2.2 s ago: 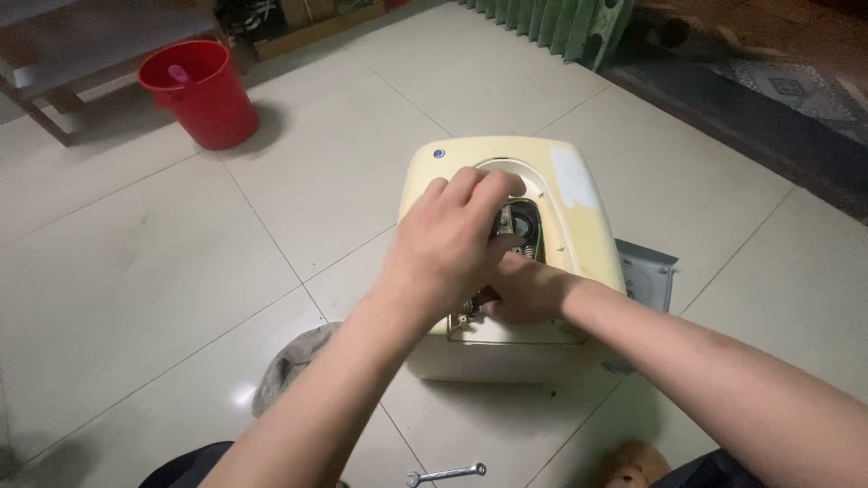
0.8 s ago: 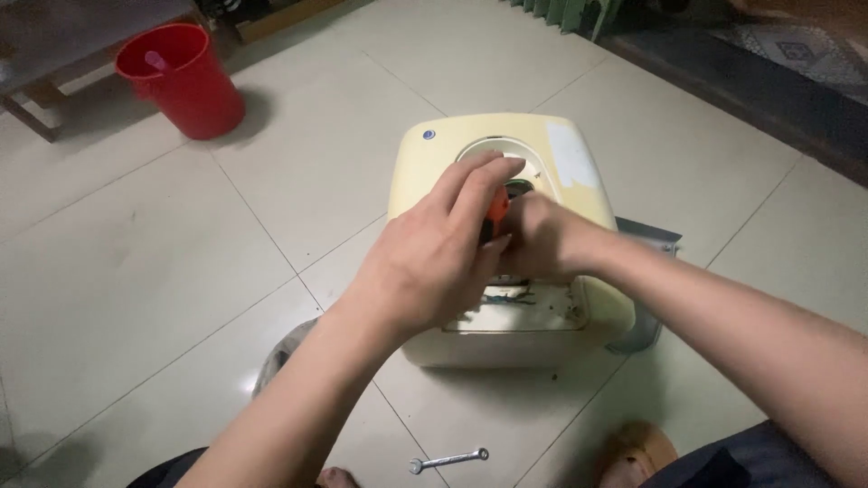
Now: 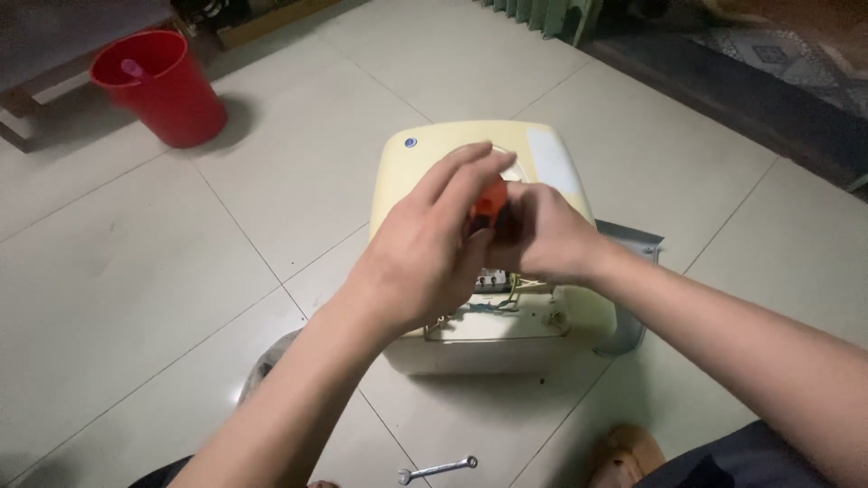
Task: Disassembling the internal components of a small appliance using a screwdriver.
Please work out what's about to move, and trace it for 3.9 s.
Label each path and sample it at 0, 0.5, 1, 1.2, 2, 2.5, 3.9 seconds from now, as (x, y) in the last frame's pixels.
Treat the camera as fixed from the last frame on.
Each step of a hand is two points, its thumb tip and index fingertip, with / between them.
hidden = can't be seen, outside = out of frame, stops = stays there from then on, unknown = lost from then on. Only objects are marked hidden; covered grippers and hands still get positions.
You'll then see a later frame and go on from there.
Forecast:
orange and black screwdriver: (488, 206) (484, 195) (468, 207) (464, 213) (471, 204) (465, 226) (479, 219)
left hand: (483, 240)/(503, 163) (476, 227)/(495, 168) (475, 228)/(485, 184) (492, 232)/(477, 197) (467, 227)/(482, 174) (471, 235)/(485, 215) (475, 245)/(509, 163)
right hand: (492, 251)/(493, 218) (483, 245)/(466, 183) (476, 246)/(464, 158) (480, 262)/(458, 154) (489, 239)/(469, 151) (479, 248)/(454, 158) (470, 286)/(467, 240)

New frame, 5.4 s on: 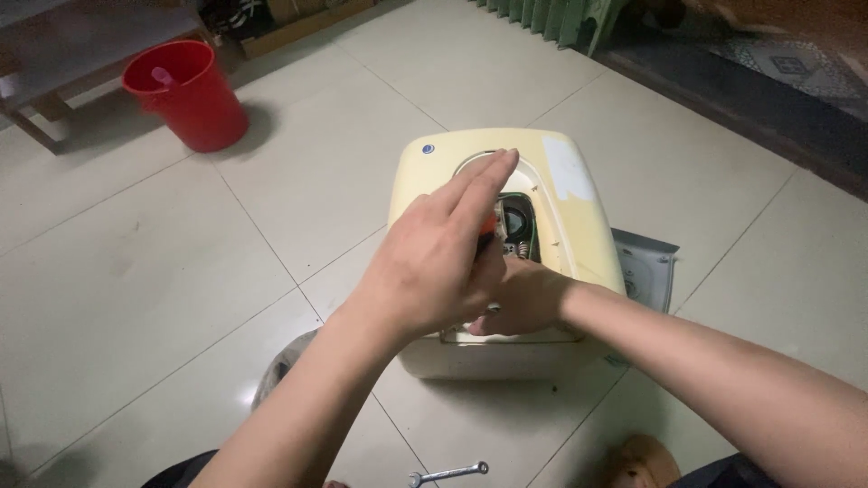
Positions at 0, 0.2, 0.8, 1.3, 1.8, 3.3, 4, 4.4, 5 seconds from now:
orange and black screwdriver: (487, 230) (483, 232) (486, 231) (493, 227) (486, 233) (514, 211) (499, 213) (491, 214) (482, 220)
left hand: (489, 244)/(505, 154) (499, 235)/(507, 158) (488, 241)/(511, 165) (500, 257)/(519, 151) (483, 247)/(498, 151) (506, 218)/(532, 171) (482, 235)/(511, 173) (498, 228)/(507, 168) (495, 233)/(505, 166)
right hand: (481, 327)/(471, 315) (478, 332)/(464, 303) (480, 329)/(470, 306) (488, 330)/(476, 311) (507, 280)/(491, 239) (505, 246)/(500, 198) (497, 255)/(472, 177) (486, 265)/(460, 195) (481, 278)/(454, 216)

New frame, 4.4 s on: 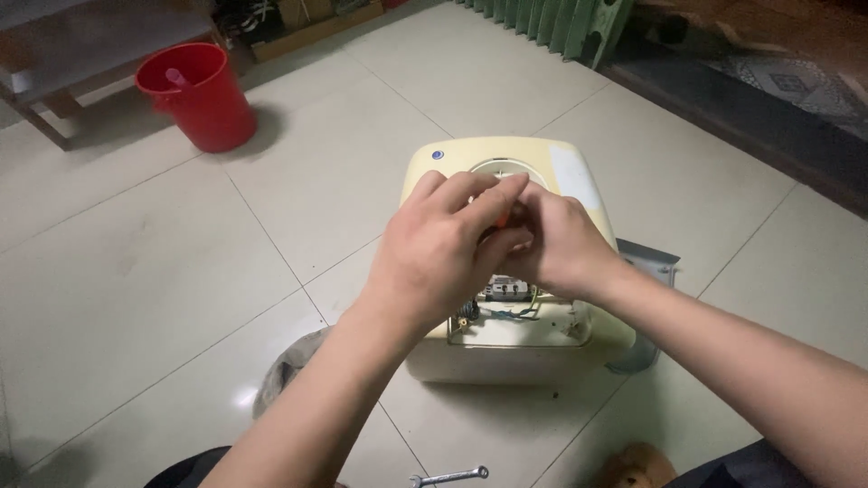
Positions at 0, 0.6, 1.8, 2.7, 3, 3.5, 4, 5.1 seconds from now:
orange and black screwdriver: (500, 221) (491, 226) (492, 232) (489, 235) (499, 238) (494, 240) stops
left hand: (508, 235)/(519, 177) (505, 239)/(516, 174) (501, 243)/(518, 174) (497, 249)/(514, 178) (484, 255)/(517, 183) (502, 255)/(520, 187) (506, 250)/(521, 182) (499, 265)/(519, 184)
right hand: (494, 271)/(469, 202) (489, 284)/(463, 222) (492, 285)/(470, 236) (492, 288)/(473, 248) (499, 286)/(480, 250) (494, 292)/(478, 260) (490, 295)/(476, 265) (499, 292)/(491, 272)

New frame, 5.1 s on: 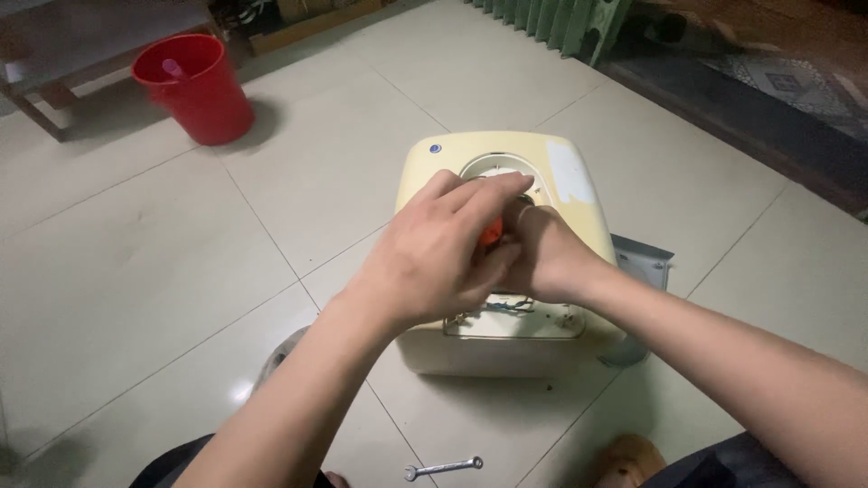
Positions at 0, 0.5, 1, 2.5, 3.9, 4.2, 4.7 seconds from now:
left hand: (500, 256)/(522, 175) (487, 265)/(532, 186) (487, 246)/(517, 181) (460, 262)/(525, 178) (503, 248)/(536, 184) (485, 254)/(530, 170) (494, 246)/(520, 170)
right hand: (499, 285)/(491, 264) (498, 286)/(495, 268) (473, 392)/(522, 385) (498, 442)/(491, 424) (510, 259)/(509, 247) (487, 264)/(485, 245) (497, 260)/(491, 234)

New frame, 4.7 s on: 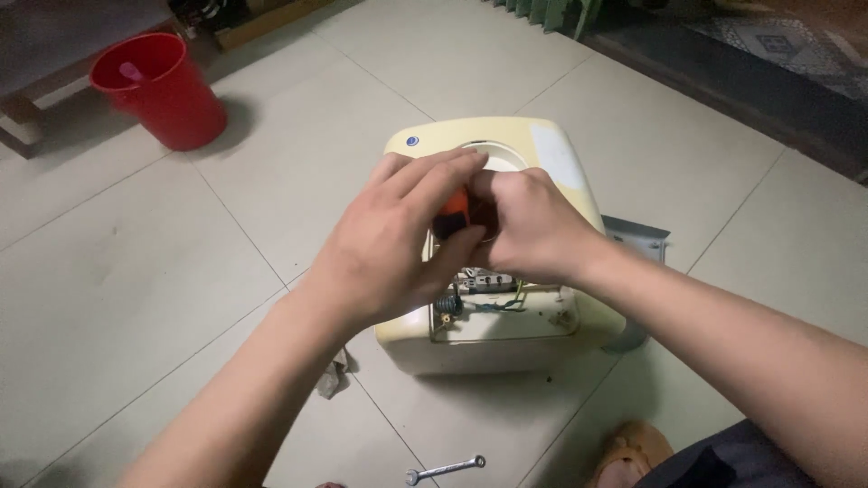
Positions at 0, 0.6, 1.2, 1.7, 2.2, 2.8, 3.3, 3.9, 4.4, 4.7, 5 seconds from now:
orange and black screwdriver: (452, 211) (450, 215) (457, 211) (461, 205) (449, 220) (419, 207) (401, 216) (407, 232) (444, 247) (448, 248) (448, 253)
left hand: (462, 240)/(481, 156) (454, 241)/(479, 163) (453, 239)/(479, 156) (461, 234)/(475, 152) (482, 236)/(487, 185) (436, 205)/(449, 158) (413, 205)/(421, 171) (419, 222)/(429, 185) (455, 240)/(469, 207) (466, 242)/(469, 211) (463, 243)/(471, 210)
right hand: (470, 253)/(461, 226) (467, 254)/(455, 217) (469, 254)/(453, 200) (471, 247)/(456, 188) (465, 272)/(449, 246) (472, 298)/(466, 298) (481, 299)/(469, 296) (480, 307)/(472, 304) (492, 319)/(466, 300) (484, 317)/(464, 303) (493, 323)/(470, 306)

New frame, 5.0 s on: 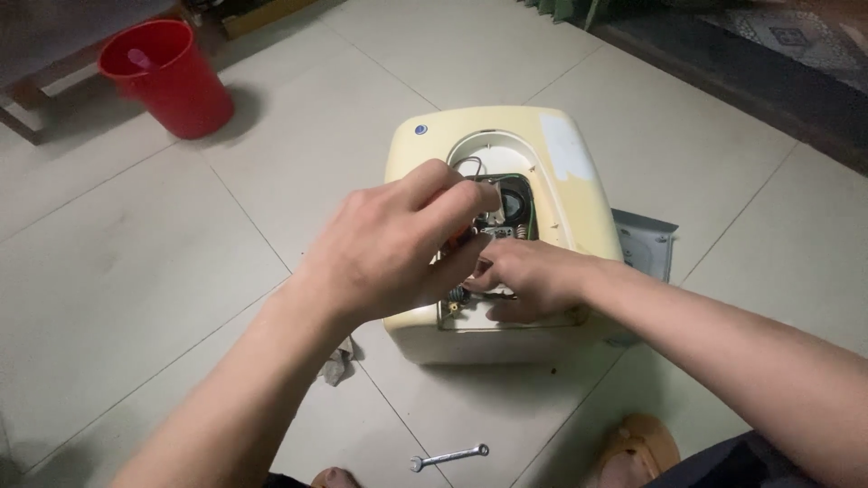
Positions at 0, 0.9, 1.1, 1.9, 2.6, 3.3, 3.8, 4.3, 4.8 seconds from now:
orange and black screwdriver: (458, 241) (460, 212) (458, 210) (463, 212) (475, 214) (486, 212) (490, 222) stops
left hand: (474, 232)/(483, 198) (487, 242)/(493, 207) (484, 241)/(492, 203) (484, 243)/(491, 202) (476, 242)/(514, 194) (490, 243)/(491, 185) (488, 263)/(505, 199) (496, 251)/(507, 193) (492, 251)/(508, 192)
right hand: (500, 314)/(477, 296) (485, 277)/(479, 277) (479, 276)/(481, 284) (482, 280)/(490, 291) (470, 272)/(467, 276) (467, 293)/(471, 299) (458, 296)/(458, 296) (488, 266)/(462, 265) (493, 267)/(468, 263)

